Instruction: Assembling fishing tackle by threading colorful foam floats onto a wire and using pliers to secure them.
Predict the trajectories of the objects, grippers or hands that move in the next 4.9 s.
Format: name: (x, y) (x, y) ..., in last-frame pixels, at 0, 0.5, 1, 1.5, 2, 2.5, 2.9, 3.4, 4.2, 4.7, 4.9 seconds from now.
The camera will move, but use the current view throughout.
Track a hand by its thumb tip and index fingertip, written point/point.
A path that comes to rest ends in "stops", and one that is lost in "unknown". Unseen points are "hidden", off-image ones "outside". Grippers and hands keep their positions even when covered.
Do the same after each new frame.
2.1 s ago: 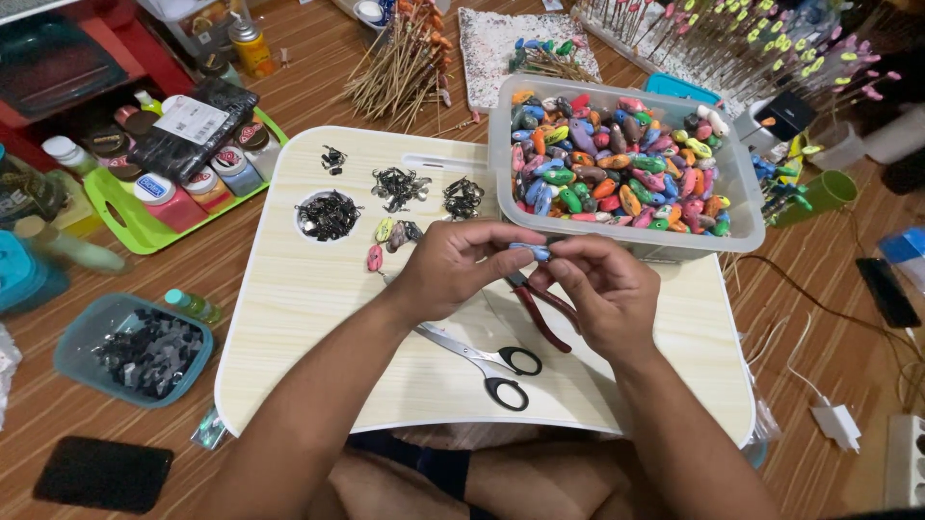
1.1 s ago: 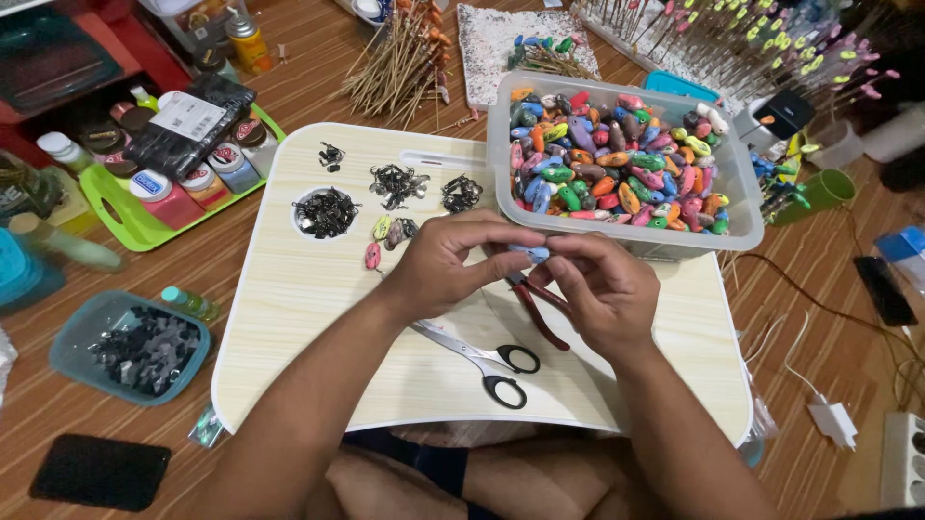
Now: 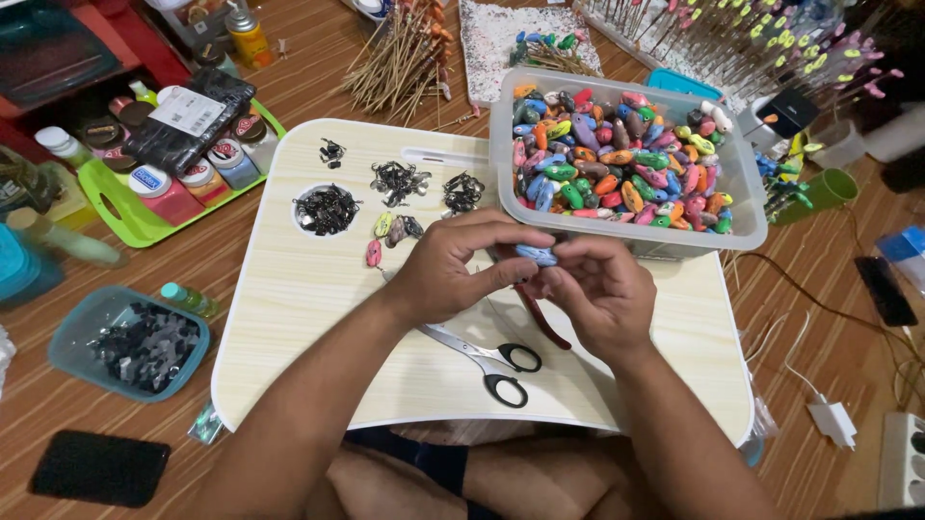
blue foam lure body: (536, 256) (535, 257) (540, 255) (539, 248) (540, 240) (537, 242) (535, 238) (538, 241) (544, 232) (541, 235) (541, 240)
left hand: (533, 273)/(546, 242) (533, 272)/(547, 244) (529, 262)/(540, 237) (529, 257)/(531, 228) (537, 255)/(544, 217) (534, 251)/(539, 222) (525, 242)/(538, 216) (534, 247)/(541, 221) (537, 248)/(534, 206) (537, 248)/(529, 224) (530, 248)/(523, 233)
right hand: (550, 273)/(560, 246) (548, 279)/(559, 256) (551, 276)/(567, 251) (555, 271)/(565, 242) (549, 262)/(559, 237) (559, 250)/(554, 237) (559, 245)/(556, 233) (568, 236)/(555, 235) (551, 244)/(556, 235) stops

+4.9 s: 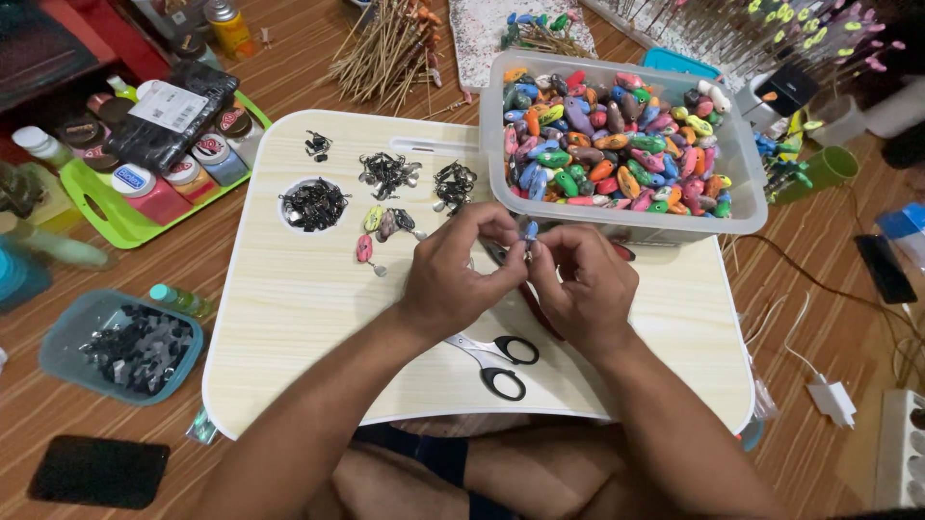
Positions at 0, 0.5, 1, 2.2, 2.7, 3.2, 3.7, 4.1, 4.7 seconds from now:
blue foam lure body: (530, 231) (530, 230) (524, 230) (534, 228) (520, 228) (513, 241) (517, 247) (521, 253) (526, 251)
left hand: (519, 240)/(511, 225) (517, 240)/(532, 211) (514, 230)/(521, 206) (531, 245)/(524, 209) (513, 233)/(521, 209) (501, 244)/(515, 210) (519, 258)/(528, 225) (517, 262)/(525, 243) (521, 251)/(528, 237)
right hand: (535, 237)/(543, 239) (536, 244)/(540, 245) (537, 243)/(537, 228) (539, 240)/(541, 234) (544, 237)/(534, 230) (537, 250)/(533, 244) (543, 250)/(542, 242) (545, 252)/(540, 246) (552, 252)/(544, 242)

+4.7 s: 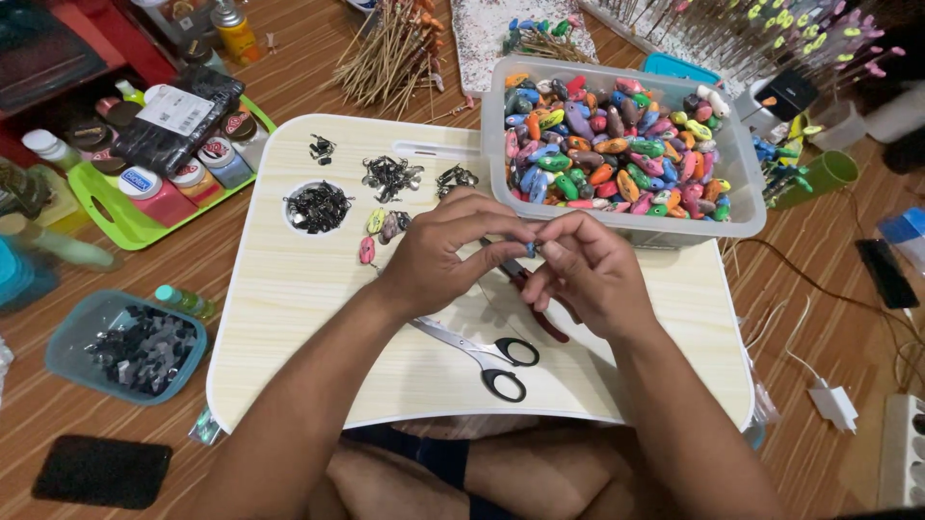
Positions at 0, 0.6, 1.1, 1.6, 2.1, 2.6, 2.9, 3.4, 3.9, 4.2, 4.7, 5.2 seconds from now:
blue foam lure body: (529, 248) (520, 252) (531, 236) (534, 241) (533, 246) (530, 248) (531, 244) (533, 246) (530, 241) (516, 230) (513, 232) (520, 236)
red-handled needle-nose pliers: (530, 292) (530, 292) (530, 292) (530, 292) (530, 292) (530, 292) (530, 292) (530, 292) (530, 292) (530, 292) (530, 278) (586, 266)
left hand: (524, 248)/(531, 235) (519, 237)/(518, 236) (531, 248)/(538, 219) (534, 259)/(540, 228) (530, 259)/(538, 233) (527, 259)/(536, 233) (519, 250)/(529, 217) (518, 243)/(533, 220) (515, 239)/(527, 219) (524, 260)/(516, 208) (519, 260)/(520, 198) (526, 260)/(534, 220)
right hand: (554, 251)/(547, 240) (539, 262)/(540, 241) (550, 253)/(556, 227) (551, 255)/(558, 231) (550, 261)/(554, 237) (539, 267)/(555, 239) (534, 272)/(556, 249) (532, 274)/(558, 259) (525, 267)/(554, 244) (530, 289)/(551, 266) (547, 317)/(562, 279) (606, 296)/(594, 277)

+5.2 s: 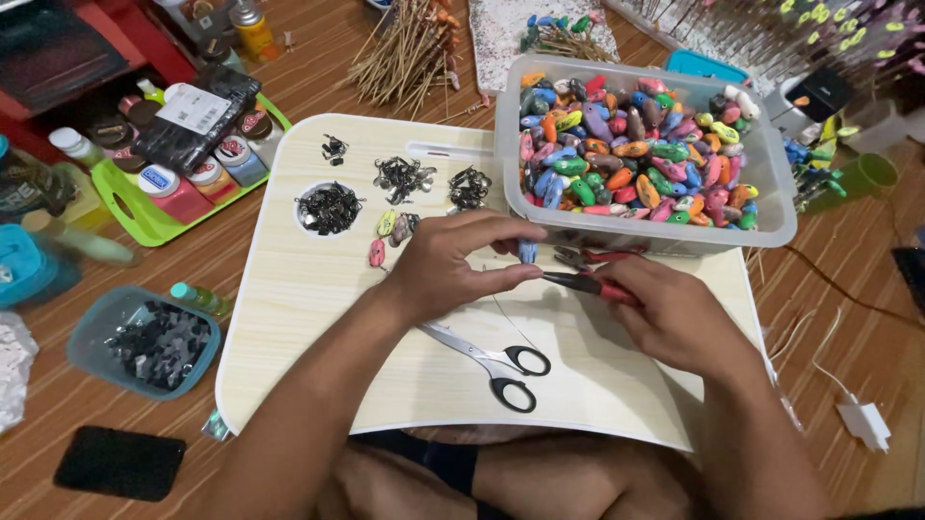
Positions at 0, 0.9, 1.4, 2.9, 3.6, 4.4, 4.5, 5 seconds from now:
blue foam lure body: (528, 250) (530, 266) (535, 269) (540, 293) (544, 286) (535, 261) (539, 270) (547, 279)
red-handled needle-nose pliers: (596, 286) (593, 285) (598, 294) (592, 305) (590, 297) (545, 293) (547, 295) (562, 312)
thin piece of wire: (506, 313) (510, 320) (510, 319) (523, 336) (519, 332) (506, 314) (509, 316) (528, 318)
left hand: (534, 274)/(543, 234) (533, 285)/(546, 249) (541, 290)/(551, 256) (545, 326)/(564, 278) (554, 315)/(558, 278) (527, 266)/(544, 239) (532, 275)/(547, 251) (541, 283)/(555, 263)
right hand: (616, 310)/(604, 291) (613, 308)/(603, 287) (614, 315)/(613, 309) (601, 319)/(588, 309) (578, 284)/(593, 294) (548, 317)/(555, 278) (548, 319)/(554, 277) (545, 301)/(558, 269)

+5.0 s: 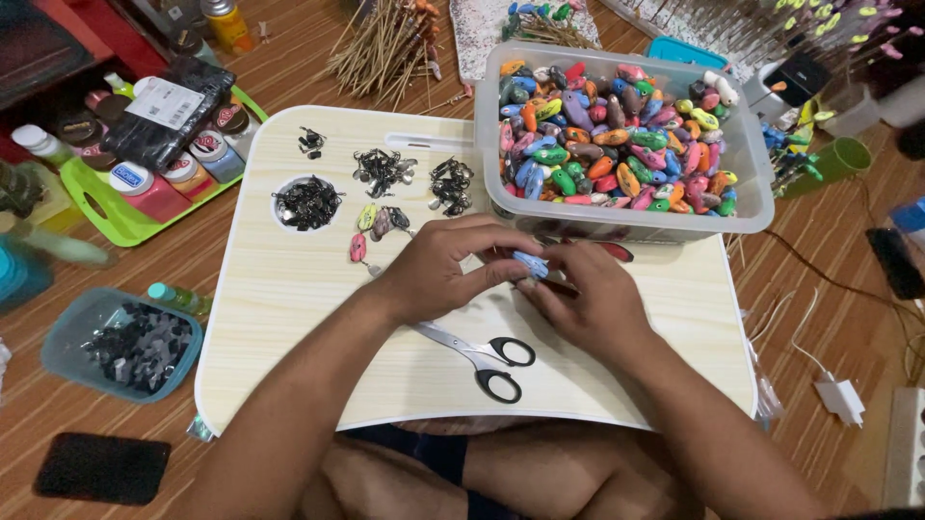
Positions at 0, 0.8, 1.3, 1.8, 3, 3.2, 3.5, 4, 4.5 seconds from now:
blue foam lure body: (530, 264) (538, 272) (540, 271) (544, 276) stops
left hand: (522, 270)/(537, 248) (532, 276)/(547, 252) (529, 282)/(546, 250) stops
right hand: (531, 287)/(543, 254) (549, 293)/(559, 269) (554, 294)/(566, 269) (554, 302)/(574, 277) (554, 289)/(563, 273) (552, 289)/(555, 276) (550, 289)/(556, 261) (551, 289)/(562, 264) (553, 292)/(566, 274)

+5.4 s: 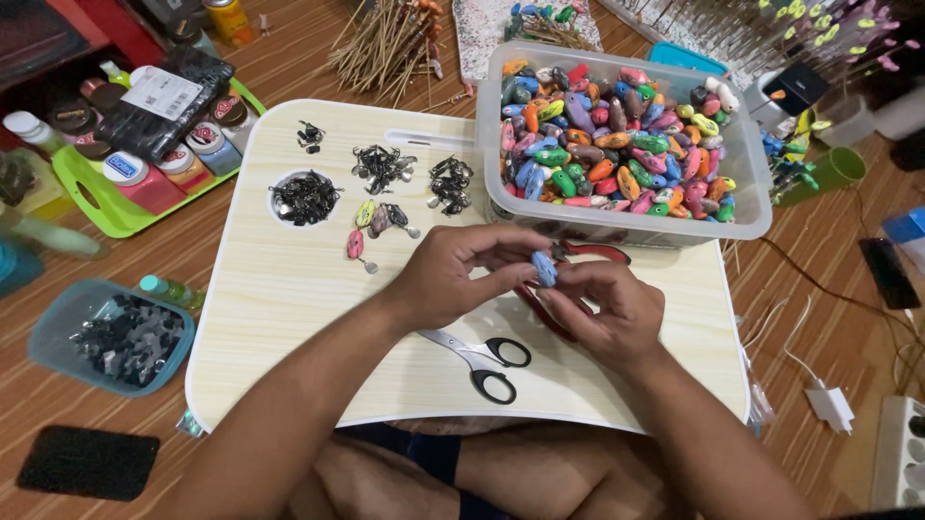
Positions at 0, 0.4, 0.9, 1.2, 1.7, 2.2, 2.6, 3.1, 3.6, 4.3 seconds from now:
blue foam lure body: (543, 269) (536, 260) (510, 243) (493, 228) (476, 220) (374, 204) (337, 254) (342, 250) (343, 241) (343, 241)
thin piece of wire: hidden hidden hidden (457, 277) (450, 270) (445, 278) (444, 280) (445, 279) (438, 287) hidden
left hand: (528, 272)/(544, 244) (509, 248)/(532, 235) (487, 227)/(509, 219) (462, 193)/(492, 204) (443, 178)/(477, 195) (377, 202)/(372, 171) (336, 246)/(339, 232) (344, 245)/(349, 226) (270, 181)/(274, 166) (270, 193)/(285, 183)
right hand: (555, 292)/(573, 271) (548, 283)/(569, 268) (534, 269)/(547, 254) (508, 248)/(509, 238) (490, 250)/(493, 238) (487, 249)/(488, 236) (478, 255)/(480, 241) (474, 265)/(470, 247) (469, 283)/(453, 259) (434, 282)/(421, 267)

